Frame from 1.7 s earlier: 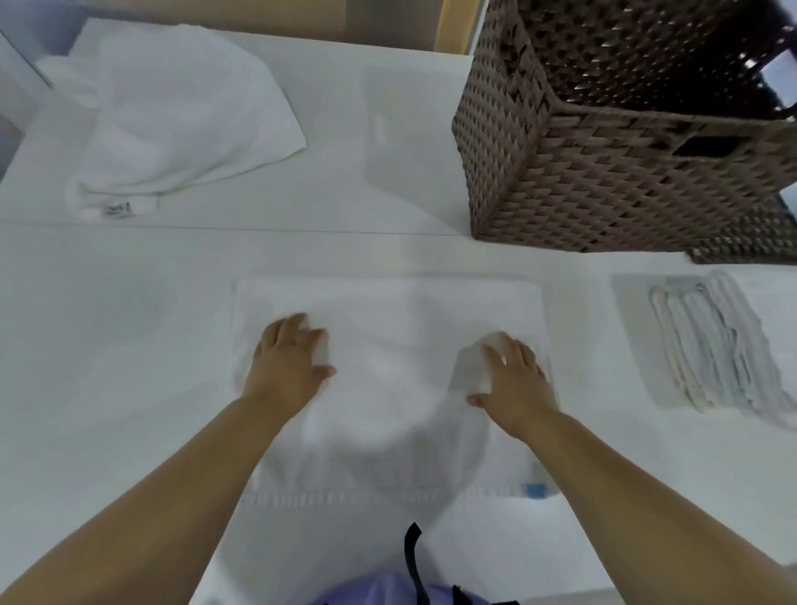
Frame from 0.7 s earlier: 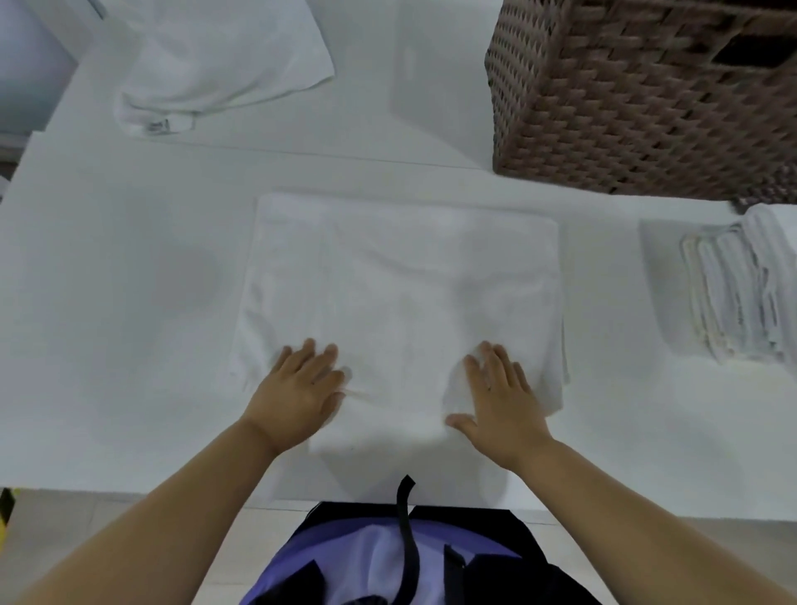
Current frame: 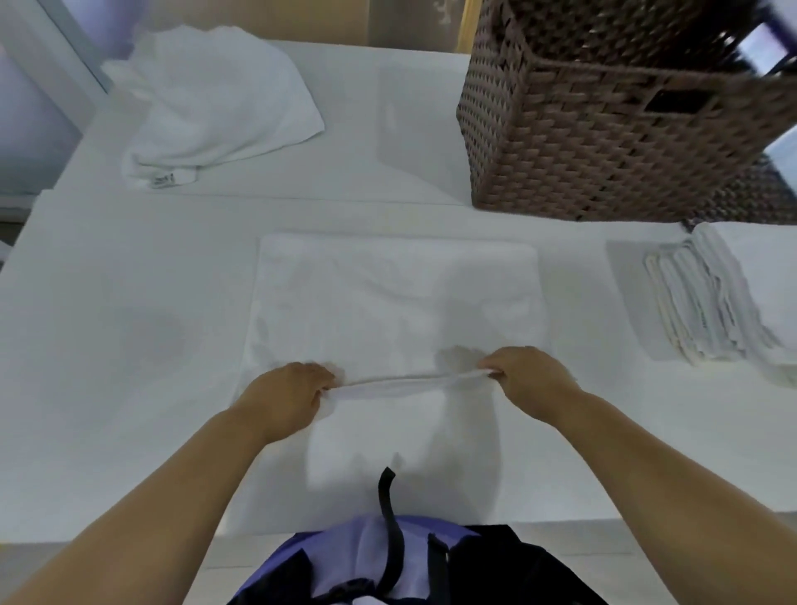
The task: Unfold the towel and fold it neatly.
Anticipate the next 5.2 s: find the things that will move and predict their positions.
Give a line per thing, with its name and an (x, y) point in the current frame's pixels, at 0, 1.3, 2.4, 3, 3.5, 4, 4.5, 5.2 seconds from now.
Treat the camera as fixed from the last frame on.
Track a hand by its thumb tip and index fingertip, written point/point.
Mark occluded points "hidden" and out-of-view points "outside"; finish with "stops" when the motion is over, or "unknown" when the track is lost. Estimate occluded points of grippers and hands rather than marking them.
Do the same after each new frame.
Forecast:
small white towel with blue tag: (398, 322) (402, 323) (400, 319) (419, 267) (463, 365) (409, 482) (408, 277) (400, 401)
left hand: (318, 378)/(339, 366) (320, 429)/(324, 405) (321, 422)/(325, 401) (277, 251)/(266, 252) (208, 276)/(211, 273) (134, 329)/(177, 354) (170, 335)/(233, 317) (257, 500)/(286, 473)
right hand: (493, 360)/(477, 364) (518, 415)/(491, 397) (500, 358)/(510, 364) (534, 198)/(569, 225) (706, 233)/outside (655, 355)/(630, 315) (648, 333)/(622, 330) (553, 485)/(536, 484)

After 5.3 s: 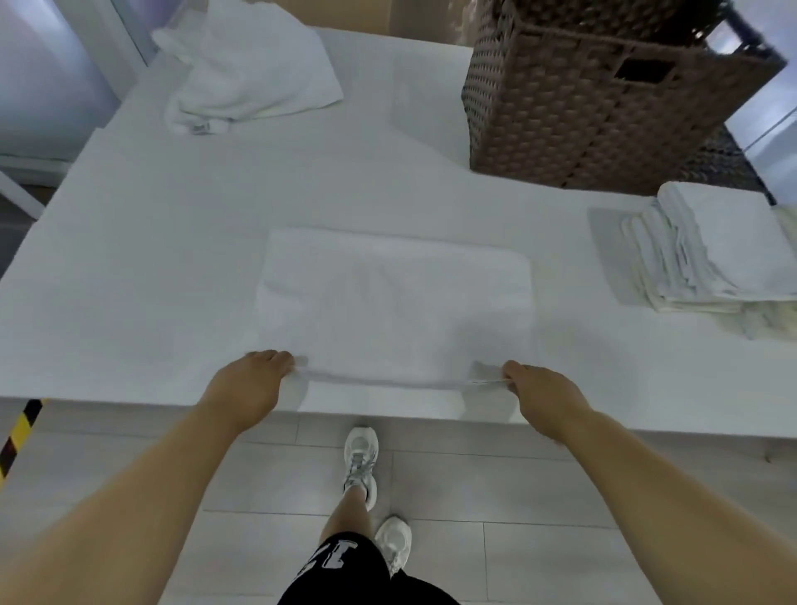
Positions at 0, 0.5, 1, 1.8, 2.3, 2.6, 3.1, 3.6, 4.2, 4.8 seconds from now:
small white towel with blue tag: (396, 312) (403, 285) (397, 286) (395, 274) (393, 274) (401, 282) (399, 277) (402, 222) (412, 222) (403, 296)
left hand: (270, 371)/(289, 362) (285, 252)/(300, 254) (325, 242)/(324, 237) (352, 248)/(374, 229) (365, 265)/(345, 276) (374, 260)/(357, 259) (371, 255)/(356, 249) (377, 210)/(375, 172) (383, 131)/(377, 122) (380, 284)/(359, 287)
right hand: (518, 382)/(512, 385) (533, 276)/(515, 276) (486, 257)/(487, 254) (447, 282)/(456, 268) (431, 248)/(428, 222) (437, 265)/(464, 247) (434, 274)/(448, 268) (435, 220)/(444, 185) (460, 141)/(473, 139) (431, 301)/(447, 314)

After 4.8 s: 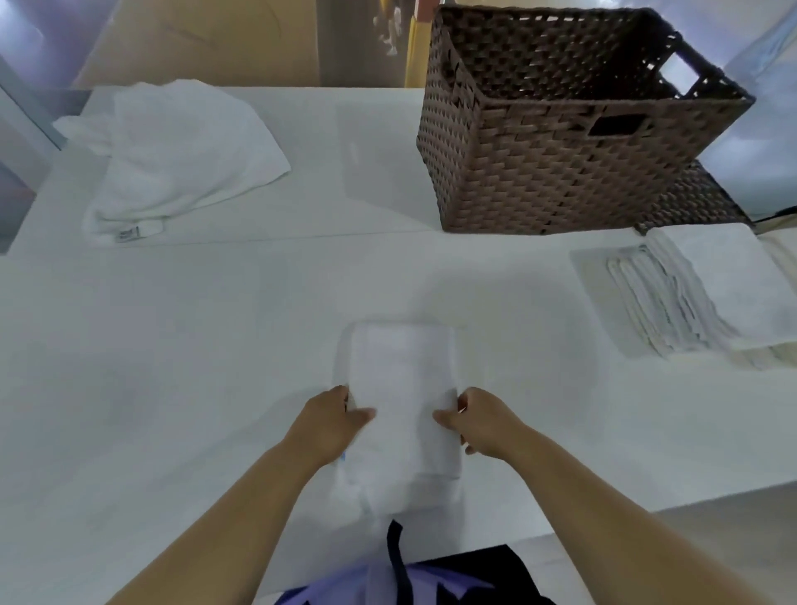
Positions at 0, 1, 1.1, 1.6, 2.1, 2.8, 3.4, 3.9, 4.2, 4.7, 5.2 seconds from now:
small white towel with blue tag: (402, 412) (399, 413) (390, 405) (370, 411) (425, 366) (405, 381) (408, 385) (437, 428) (450, 464) (445, 420) (423, 406)
left hand: (373, 405)/(350, 416) (362, 411)/(356, 413) (346, 395)/(346, 389) (270, 357)/(278, 359) (361, 408)/(342, 365) (308, 388)/(318, 361) (297, 405)/(317, 390) (315, 501)/(338, 491) (314, 566)/(348, 547) (301, 416)/(312, 402) (330, 371)/(325, 366)
right hand: (435, 411)/(454, 419) (450, 437)/(416, 407) (450, 442)/(404, 406) (414, 346)/(430, 361) (477, 351)/(501, 315) (430, 356)/(423, 311) (468, 354)/(474, 343) (560, 465)/(554, 466) (589, 503)/(584, 511) (565, 380)/(559, 383) (506, 346)/(507, 344)

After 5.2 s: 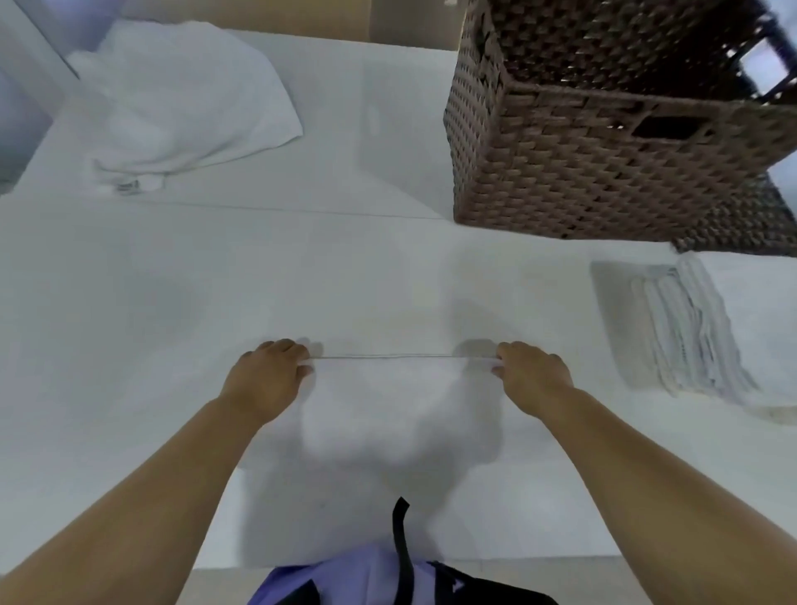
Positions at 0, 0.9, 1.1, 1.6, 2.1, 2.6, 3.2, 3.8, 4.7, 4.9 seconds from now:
small white towel with blue tag: (398, 409) (404, 411) (406, 401) (414, 403) (419, 410) (442, 383) (504, 334) (459, 424) (463, 421) (501, 406)
left hand: (308, 360)/(305, 352) (355, 366)/(358, 365) (368, 382)/(358, 382) (394, 367)/(376, 373) (399, 376)/(383, 363) (428, 345)/(443, 312) (488, 299)/(492, 273) (445, 393)/(431, 383) (449, 393)/(441, 381) (482, 375)/(476, 374)
right hand: (497, 359)/(500, 356) (460, 390)/(453, 351) (467, 362)/(461, 321) (445, 412)/(464, 418) (462, 415)/(473, 420) (490, 390)/(519, 339) (562, 335)/(592, 311) (503, 424)/(524, 424) (509, 430)/(547, 398) (556, 414)/(580, 373)

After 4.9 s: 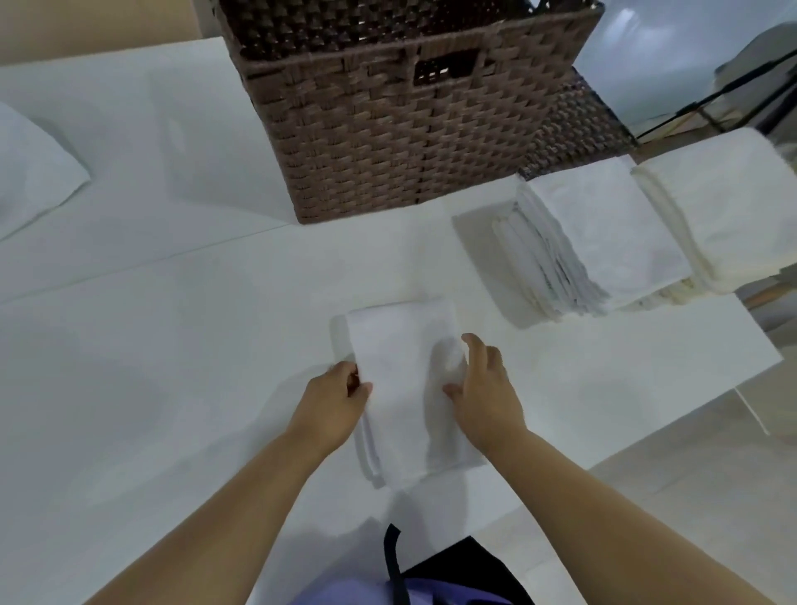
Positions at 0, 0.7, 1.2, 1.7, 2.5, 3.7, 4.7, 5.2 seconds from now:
small white towel with blue tag: (411, 392) (478, 320) (447, 297) stops
large white towel with embossed letters: (32, 168) (32, 168) (32, 168) (32, 168) outside (85, 370) (129, 413) (118, 440)
left hand: (368, 378)/(364, 379) (438, 320)/(428, 306) (255, 364)/(244, 357) outside outside outside outside outside
right hand: (453, 386)/(462, 337) (514, 296)/(497, 288) (338, 303)/(338, 280) (104, 303)/(121, 280) (56, 293)/(73, 274) (95, 367)/(101, 331) (171, 397)/(186, 351) (171, 412)/(173, 350)

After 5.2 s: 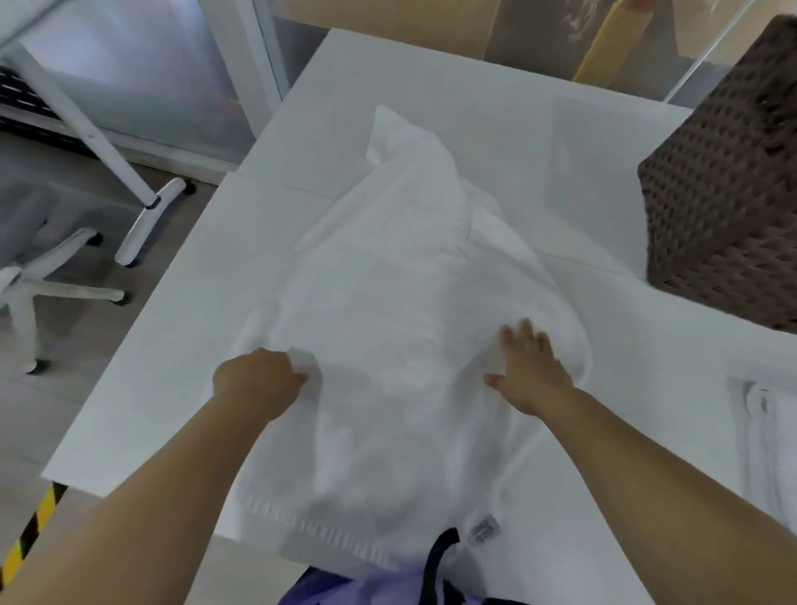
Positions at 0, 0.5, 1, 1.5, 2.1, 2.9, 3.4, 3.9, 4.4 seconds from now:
large white towel with embossed letters: (398, 355) (416, 344) (409, 344) (409, 339) (466, 195) hidden outside (459, 405) (447, 389)
left hand: (300, 367)/(281, 371) (372, 309)/(366, 288) (353, 306)/(365, 274) (334, 273)/(340, 273) outside unknown
right hand: (485, 372)/(504, 324) (506, 357)/(527, 307) (515, 330)/(514, 324) (524, 322)/(520, 318) (740, 49)/(747, 91) unknown

